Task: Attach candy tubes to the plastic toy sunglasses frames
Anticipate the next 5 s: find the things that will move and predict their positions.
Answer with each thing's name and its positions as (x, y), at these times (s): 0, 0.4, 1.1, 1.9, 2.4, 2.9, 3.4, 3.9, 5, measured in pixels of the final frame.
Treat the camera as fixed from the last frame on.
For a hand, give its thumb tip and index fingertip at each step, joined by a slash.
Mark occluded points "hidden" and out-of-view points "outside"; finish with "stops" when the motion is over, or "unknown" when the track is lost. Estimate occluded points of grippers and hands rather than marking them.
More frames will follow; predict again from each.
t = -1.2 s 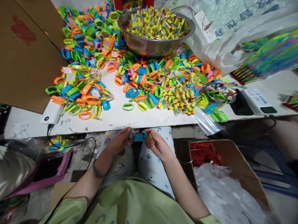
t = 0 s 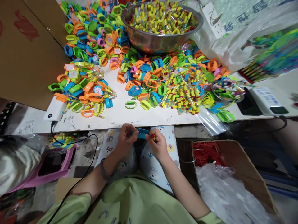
blue toy sunglasses frame: (143, 134) (142, 133) (143, 133) (144, 130) (140, 134) (140, 134) (140, 137) (137, 129) (137, 133)
yellow candy tube: (153, 137) (152, 137) (153, 136) (152, 134) (148, 136) (149, 136) (146, 137) (144, 133) (146, 132)
left hand: (138, 131)/(133, 130) (138, 132)/(134, 130) (138, 131)/(132, 130) (138, 132)/(144, 127) (139, 137)/(142, 134) (142, 139)/(143, 144) (140, 137)/(140, 146) (138, 132)/(133, 125) (142, 137)/(139, 128)
right hand: (147, 134)/(151, 139) (145, 135)/(150, 138) (146, 134)/(150, 139) (147, 133)/(149, 137) (142, 137)/(144, 138) (142, 136)/(146, 141) (142, 136)/(145, 141) (144, 136)/(142, 135) (146, 134)/(145, 134)

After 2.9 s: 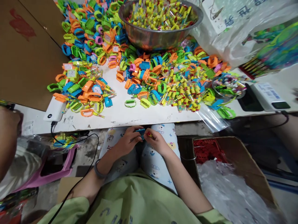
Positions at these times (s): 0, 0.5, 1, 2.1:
blue toy sunglasses frame: (141, 133) (141, 135) (137, 127) (137, 131)
left hand: (142, 138)/(143, 142) (141, 135)/(140, 144) (138, 130)/(134, 123) (143, 135)/(139, 127)
right hand: (143, 134)/(147, 139) (142, 134)/(146, 139) (145, 134)/(142, 133) (146, 133)/(145, 132)

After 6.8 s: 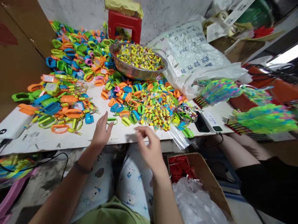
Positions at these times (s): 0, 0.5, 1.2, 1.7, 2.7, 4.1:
green toy sunglasses frame: (112, 121) (118, 130) (121, 140) (123, 142) (106, 133) hidden
yellow candy tube: hidden hidden (148, 126) (133, 142) (119, 136) hidden
left hand: (114, 124)/(110, 113) (118, 132)/(117, 127) (124, 143)/(122, 136) (126, 145)/(126, 137) (111, 133)/(109, 129) (52, 77)/(46, 74)

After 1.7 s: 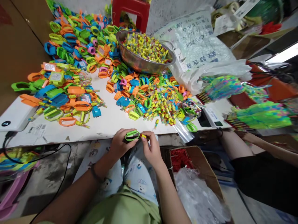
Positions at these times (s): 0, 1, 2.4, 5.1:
green toy sunglasses frame: (132, 135) (116, 126) hidden hidden
yellow candy tube: (143, 136) (130, 129) hidden hidden
left hand: (136, 138)/(136, 130) (123, 126)/(119, 122) (55, 65)/(47, 60) unknown
right hand: (144, 137)/(142, 136) (138, 136)/(143, 129) (147, 130)/(146, 124) unknown

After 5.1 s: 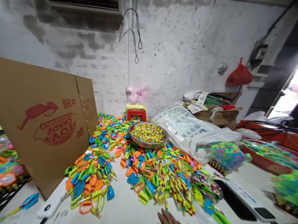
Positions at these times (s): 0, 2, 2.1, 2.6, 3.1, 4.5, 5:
yellow toy sunglasses frame: (143, 198) (143, 198) (143, 198) (139, 214) (139, 215) (140, 220) (135, 218)
yellow candy tube: hidden (168, 212) (167, 213) (157, 213) (153, 212) (148, 222) outside

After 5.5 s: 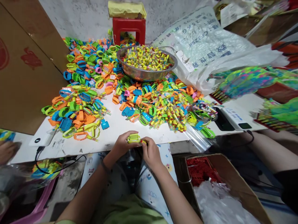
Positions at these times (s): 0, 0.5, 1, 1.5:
right hand: (144, 142)/(142, 140) (145, 143)/(143, 143) (145, 143)/(142, 143) (139, 145)/(141, 148)

